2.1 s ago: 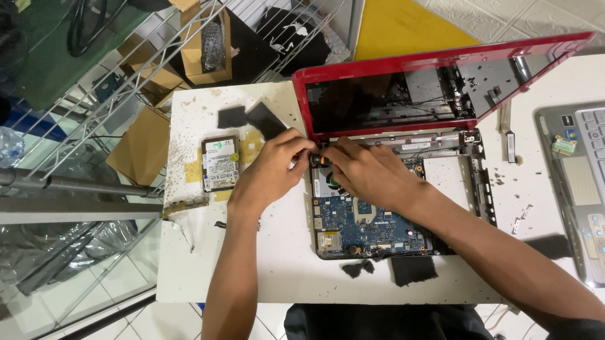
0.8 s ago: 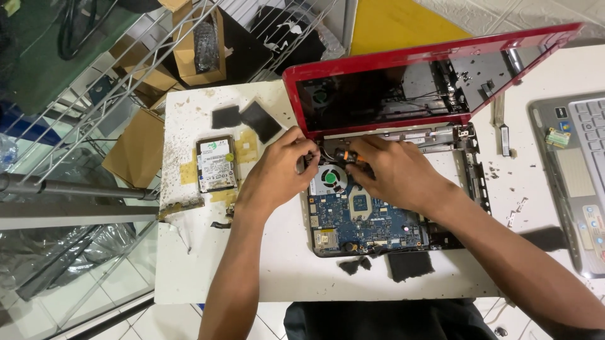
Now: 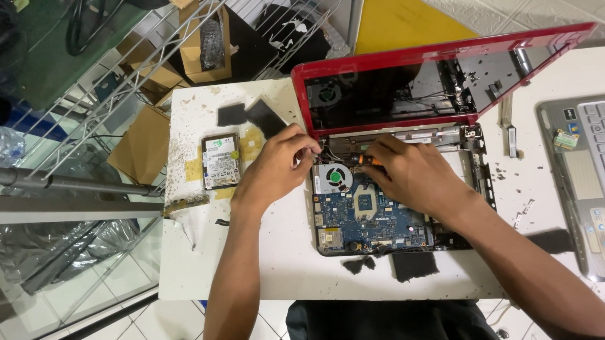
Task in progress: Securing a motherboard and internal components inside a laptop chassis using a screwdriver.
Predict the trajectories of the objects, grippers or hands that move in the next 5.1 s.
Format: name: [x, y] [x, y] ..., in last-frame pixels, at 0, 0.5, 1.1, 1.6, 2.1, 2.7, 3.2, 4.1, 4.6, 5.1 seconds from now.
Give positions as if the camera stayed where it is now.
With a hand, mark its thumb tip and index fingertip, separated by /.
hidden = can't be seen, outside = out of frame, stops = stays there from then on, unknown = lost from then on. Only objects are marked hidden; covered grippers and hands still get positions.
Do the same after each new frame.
orange and black screwdriver: [366, 160] [371, 157] [360, 156] [366, 148] [367, 145] [329, 164] [320, 163] [313, 167] [315, 164] [323, 166]
left hand: [311, 157]/[318, 156] [326, 163]/[328, 158] [331, 161]/[337, 152] [314, 159]/[319, 157] [324, 159]/[323, 157] [308, 155]/[314, 152] [307, 159]/[312, 154] stops
right hand: [369, 171]/[371, 159] [376, 166]/[373, 158] [364, 169]/[367, 159] [364, 156]/[363, 159] [366, 153]/[365, 152] [343, 163]/[325, 156] [335, 159]/[327, 157] [332, 156]/[328, 159] [334, 160]/[332, 150] [340, 155]/[334, 147]

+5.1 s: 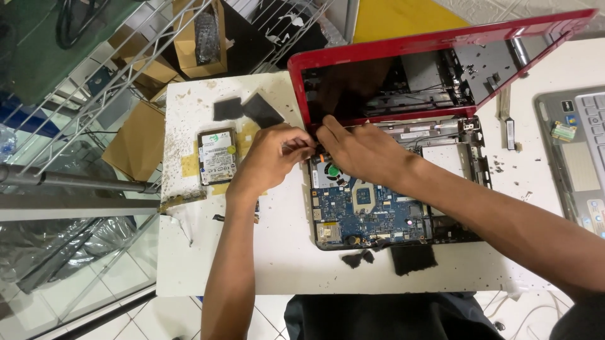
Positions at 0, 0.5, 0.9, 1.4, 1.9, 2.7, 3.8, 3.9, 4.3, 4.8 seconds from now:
orange and black screwdriver: [322, 158] [332, 155] [330, 153] [331, 152] [345, 141] [336, 154] [328, 153] [330, 150] [332, 154] [342, 142]
right hand: [339, 147]/[333, 139] [334, 151]/[333, 147] [327, 153]/[330, 152] [331, 155]/[327, 152] [335, 152]/[325, 142] [349, 152]/[334, 149] [332, 157]/[327, 145] [335, 152]/[328, 141] [343, 147]/[326, 146] [336, 148]/[329, 142]

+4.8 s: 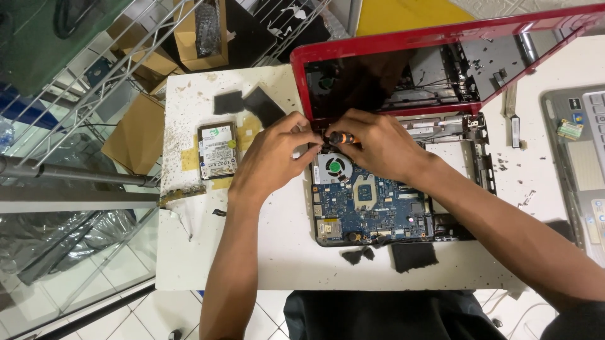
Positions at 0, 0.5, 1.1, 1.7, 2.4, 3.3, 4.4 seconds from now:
orange and black screwdriver: [344, 138] [337, 141] [331, 147] [325, 150] [352, 131] [356, 148] [341, 162]
left hand: [317, 152]/[317, 147] [322, 144]/[320, 142] [305, 144]/[316, 138] [310, 145]/[317, 134] [303, 145]/[315, 141] [302, 146]/[316, 144] [315, 149]/[324, 145]
right hand: [338, 144]/[331, 137] [339, 145]/[333, 142] [334, 150]/[325, 146] [327, 153]/[324, 145] [337, 146]/[338, 136] [363, 158]/[361, 146] [352, 157]/[346, 154]

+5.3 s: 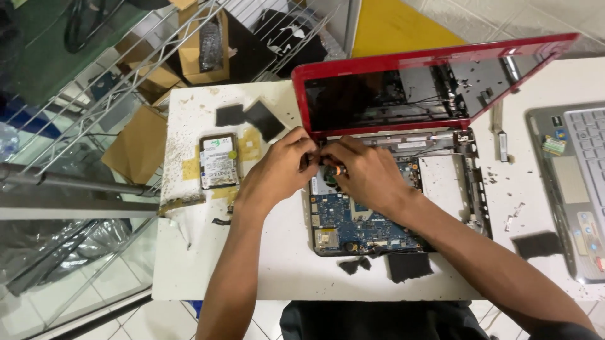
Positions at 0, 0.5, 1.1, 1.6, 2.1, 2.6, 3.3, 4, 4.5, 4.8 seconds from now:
orange and black screwdriver: [337, 170] [335, 161] [338, 177] [341, 181] [333, 167] [333, 174] [330, 162] [327, 160] [331, 160] [342, 158]
left hand: [316, 168]/[313, 160] [302, 165]/[308, 152] [298, 161]/[308, 153] stops
right hand: [331, 164]/[327, 158] [333, 167]/[326, 160] [339, 169]/[325, 168] [350, 166]/[319, 163] [324, 161]/[324, 158] [322, 156]/[326, 157] [327, 166]/[325, 159] [325, 165]/[332, 161] [330, 163]/[330, 157] [336, 164]/[332, 152]

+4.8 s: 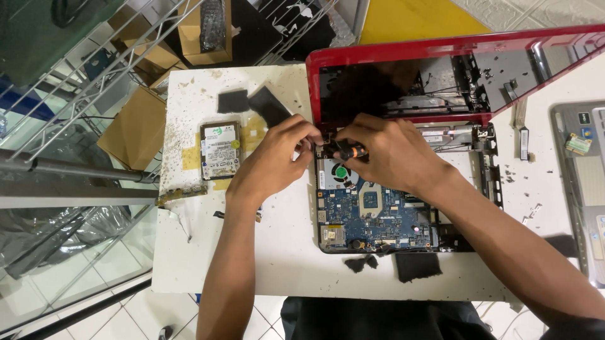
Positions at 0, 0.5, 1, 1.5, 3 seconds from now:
orange and black screwdriver: [354, 152] [351, 155] [341, 164] [341, 162] [337, 161]
left hand: [306, 153]/[319, 144] [308, 153]/[321, 144] [308, 151]/[322, 145] [308, 151]/[322, 146] [323, 158]/[324, 150]
right hand: [346, 159]/[342, 146] [349, 162]/[349, 148] [354, 165]/[351, 151] [365, 164]/[351, 150] [359, 150]/[352, 150]

